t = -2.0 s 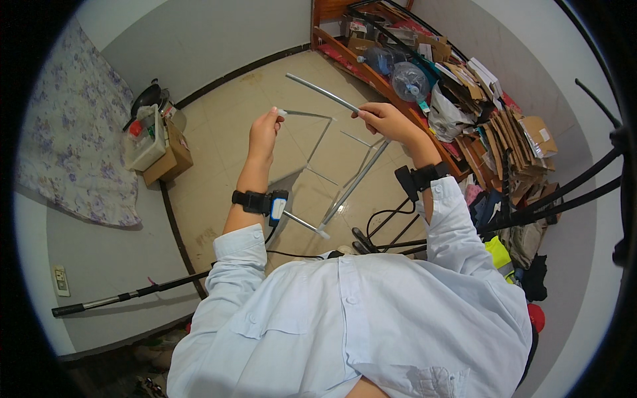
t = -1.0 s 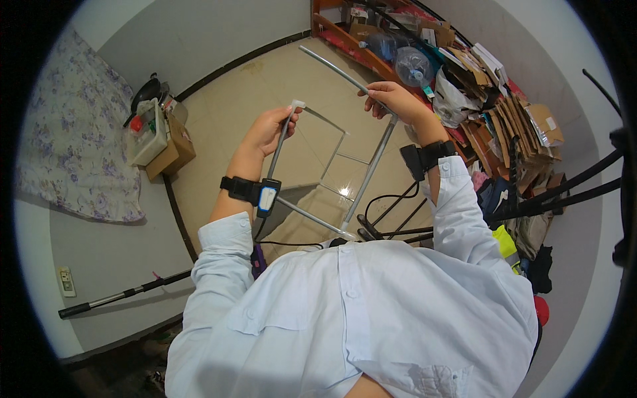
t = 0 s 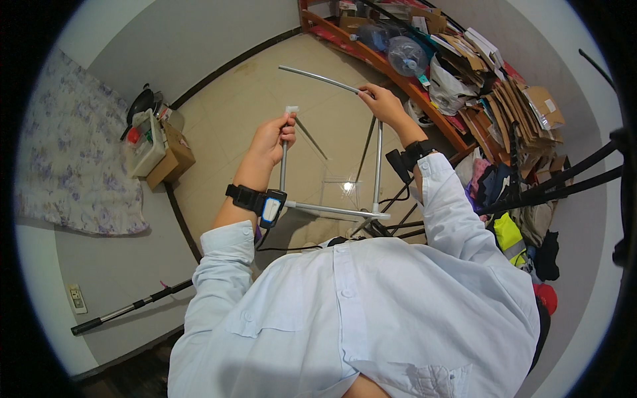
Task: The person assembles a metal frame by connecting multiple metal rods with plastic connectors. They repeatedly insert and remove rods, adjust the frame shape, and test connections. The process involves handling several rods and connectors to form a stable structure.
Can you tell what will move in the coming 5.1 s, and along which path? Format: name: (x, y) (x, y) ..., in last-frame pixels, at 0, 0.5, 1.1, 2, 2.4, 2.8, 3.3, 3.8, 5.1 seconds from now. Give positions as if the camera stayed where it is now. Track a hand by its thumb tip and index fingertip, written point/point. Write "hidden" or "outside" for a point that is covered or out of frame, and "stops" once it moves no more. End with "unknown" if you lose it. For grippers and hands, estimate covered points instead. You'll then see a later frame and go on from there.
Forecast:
metal rod frame with white connectors and grey fabric: (328, 179) (331, 176) (336, 177) (318, 131) (310, 123) (302, 117) (304, 122) (308, 131) (331, 178)
silver metal rod: (330, 81) (336, 78) (339, 90) (316, 76) (320, 75) (310, 74) (311, 74) (317, 71) (334, 88)
left hand: (286, 113)/(293, 114) (288, 112)/(295, 115) (299, 123)/(305, 125) (271, 99)/(279, 105) (260, 98)/(268, 103) (253, 100)/(261, 105) (250, 103)/(258, 105) (255, 104)/(264, 107) (286, 121)/(296, 120)
right hand: (361, 94)/(361, 92) (368, 87)/(369, 84) (369, 91)/(370, 89) (357, 82)/(357, 76) (360, 84)/(359, 78) (353, 82)/(352, 77) (351, 81)/(351, 76) (359, 83)/(358, 78) (370, 100)/(369, 95)

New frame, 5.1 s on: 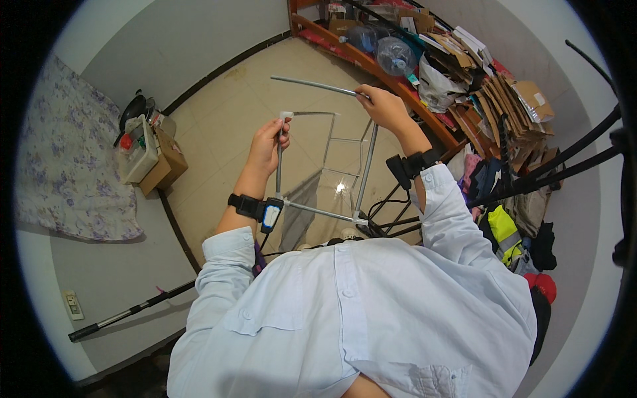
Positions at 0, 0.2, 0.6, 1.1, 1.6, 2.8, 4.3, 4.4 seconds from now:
metal rod frame with white connectors and grey fabric: (323, 174) (321, 170) (318, 172) (310, 176) (300, 171) (309, 167) (315, 160) (315, 161)
silver metal rod: (324, 87) (324, 84) (326, 80) (359, 62) (335, 106) (355, 90) (357, 102) (357, 102)
left hand: (278, 119)/(288, 119) (277, 119)/(287, 119) (280, 121)/(288, 121) (281, 114)/(287, 114) (264, 106)/(272, 104) (262, 117)/(253, 103) (266, 107)/(268, 97) (265, 107)/(268, 97)
right hand: (360, 97)/(359, 92) (360, 97)/(358, 92) (359, 98)/(358, 94) (365, 94)/(362, 93) (343, 131)/(347, 139) (351, 126)/(342, 108) (356, 119)/(348, 112) (356, 120)/(348, 112)

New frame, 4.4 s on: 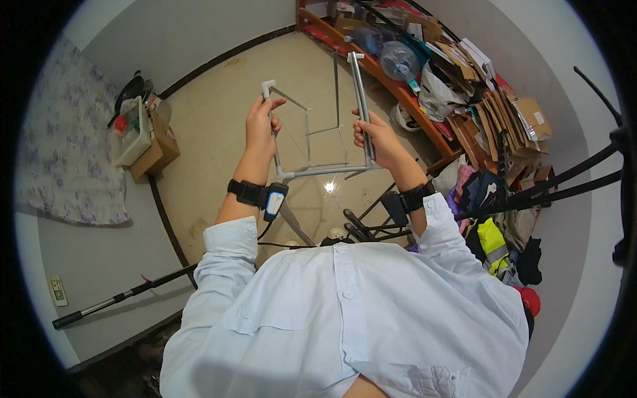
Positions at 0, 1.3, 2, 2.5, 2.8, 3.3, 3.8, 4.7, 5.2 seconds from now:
metal rod frame with white connectors and grey fabric: (314, 159) (318, 153) (279, 166) (310, 175) (315, 175) (315, 172) (290, 189) (306, 135) (312, 147)
silver metal rod: (361, 104) (370, 82) (285, 117) (273, 120) (294, 115) (291, 106) (324, 98) (337, 72) (315, 90)
silver metal rod: hidden (286, 124) (279, 130) (272, 133) (292, 127) (292, 122) (325, 118) (333, 85) (309, 89)
left hand: (268, 100)/(272, 90) (274, 93)/(278, 84) (256, 102)/(271, 101) (249, 111)/(257, 113) (262, 107)/(278, 110) (260, 87)/(268, 107) (204, 68)/(217, 83) (316, 100)/(303, 85) (289, 116)/(289, 116)
right hand: (359, 122)/(352, 113) (366, 113)/(366, 98) (290, 152)/(288, 155) (288, 154)/(296, 154) (308, 147)/(313, 147) (311, 140)/(318, 141) (338, 143)/(344, 143) (330, 102)/(328, 105) (304, 101)/(297, 101)

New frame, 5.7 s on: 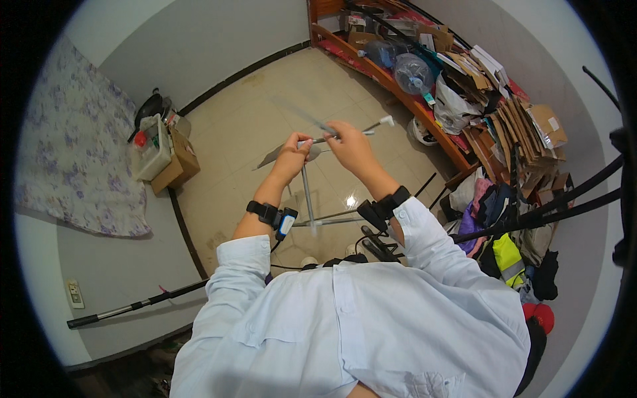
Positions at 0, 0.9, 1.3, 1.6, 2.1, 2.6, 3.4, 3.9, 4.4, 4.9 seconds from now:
metal rod frame with white connectors and grey fabric: (314, 174) (301, 194) (303, 198) (305, 191) (302, 164) (297, 185) (305, 192) (304, 191) (307, 190) (312, 191)
silver metal rod: (307, 116) (282, 151) (289, 148) (306, 132) (313, 160) (328, 133) (316, 163) (352, 166) (350, 164) (349, 161)
silver metal rod: (307, 118) (282, 151) (294, 134) (313, 123) (311, 161) (328, 133) (314, 162) (310, 161) (306, 149) (318, 155)
left hand: (310, 141)/(309, 141) (305, 139)/(297, 140) (307, 139)/(302, 138) (314, 141)/(307, 138) (269, 119)/(265, 119) (275, 116)/(277, 122) (288, 133)/(290, 139) (280, 138)/(279, 144) (291, 133)/(293, 139) (288, 135)/(294, 142)
right hand: (327, 134)/(325, 129) (311, 155)/(309, 150) (316, 156)/(315, 155) (321, 158)/(324, 158) (341, 164)/(338, 156) (339, 155)/(342, 153) (340, 180)/(340, 175) (342, 165)/(349, 164) (300, 150)/(300, 141) (318, 159)/(318, 153)

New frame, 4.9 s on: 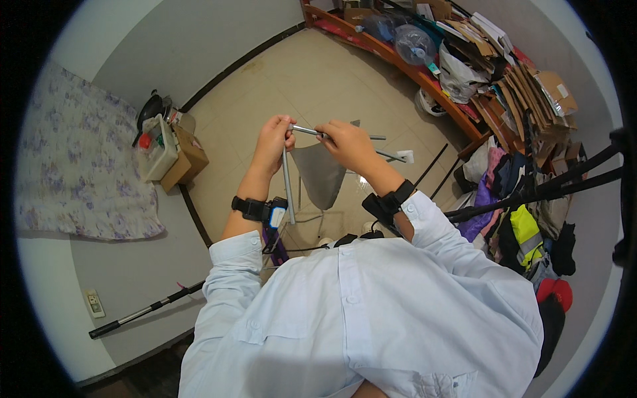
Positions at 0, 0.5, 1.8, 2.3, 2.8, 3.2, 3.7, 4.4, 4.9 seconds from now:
silver metal rod: (353, 136) (366, 135) hidden (401, 121) (386, 115) (392, 114) (382, 115) (393, 105) (393, 111)
silver metal rod: (320, 133) (333, 135) (336, 116) (332, 113) (322, 119) (311, 120) stops
left hand: (287, 116)/(294, 122) (303, 117)/(306, 127) (276, 116)/(284, 122) (274, 123)/(281, 128) (332, 121)/(327, 119) (343, 104)/(342, 100) (344, 107)/(341, 104) (350, 99)/(344, 99) (351, 101)/(346, 98)
right hand: (321, 137)/(320, 131) (332, 138)/(329, 131) (400, 81)/(399, 75) (387, 94)/(387, 98) (362, 93)/(364, 94) (374, 87)/(372, 90) (360, 89)/(360, 92) (368, 80)/(369, 83) (371, 81)/(369, 85)

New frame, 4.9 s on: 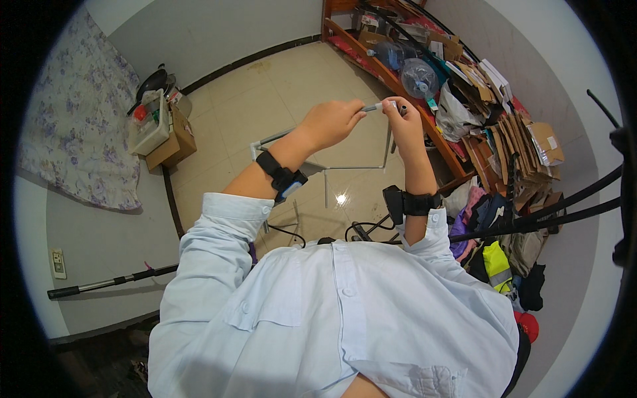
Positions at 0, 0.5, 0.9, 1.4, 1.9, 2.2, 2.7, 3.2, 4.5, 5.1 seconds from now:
metal rod frame with white connectors and grey fabric: (314, 167) (311, 170) (312, 170) (317, 174) (303, 162) (300, 159) (240, 180) (216, 187) (228, 151) (284, 146)
silver metal rod: (397, 131) (397, 132) (397, 130) (387, 115) (382, 122) (382, 105) (319, 167) (296, 242) (302, 123) (345, 64)
silver metal rod: (318, 121) (315, 122) (315, 121) (312, 121) (317, 119) (321, 110) (239, 122) (218, 151) (230, 118) (283, 129)
bare metal rod frame section: (289, 224) (289, 224) (289, 224) (289, 224) (289, 224) (289, 224) (289, 224) (268, 236) (285, 142) (307, 79)
left hand: (363, 114)/(357, 111) (364, 112)/(359, 110) (363, 112)/(358, 109) (361, 107)/(355, 107) (350, 115)/(347, 105) (287, 141)/(282, 141) (220, 157)/(220, 158) (201, 192)/(199, 192) (221, 156)/(219, 158) (292, 158)/(290, 163)
right hand: (384, 101)/(381, 104) (386, 99)/(382, 101) (385, 98)/(382, 100) (372, 96)/(382, 91) (372, 91)/(372, 92) (366, 81)/(368, 81) (311, 166)/(311, 162) (280, 259)/(277, 257) (290, 105)/(288, 111) (360, 38)/(353, 37)

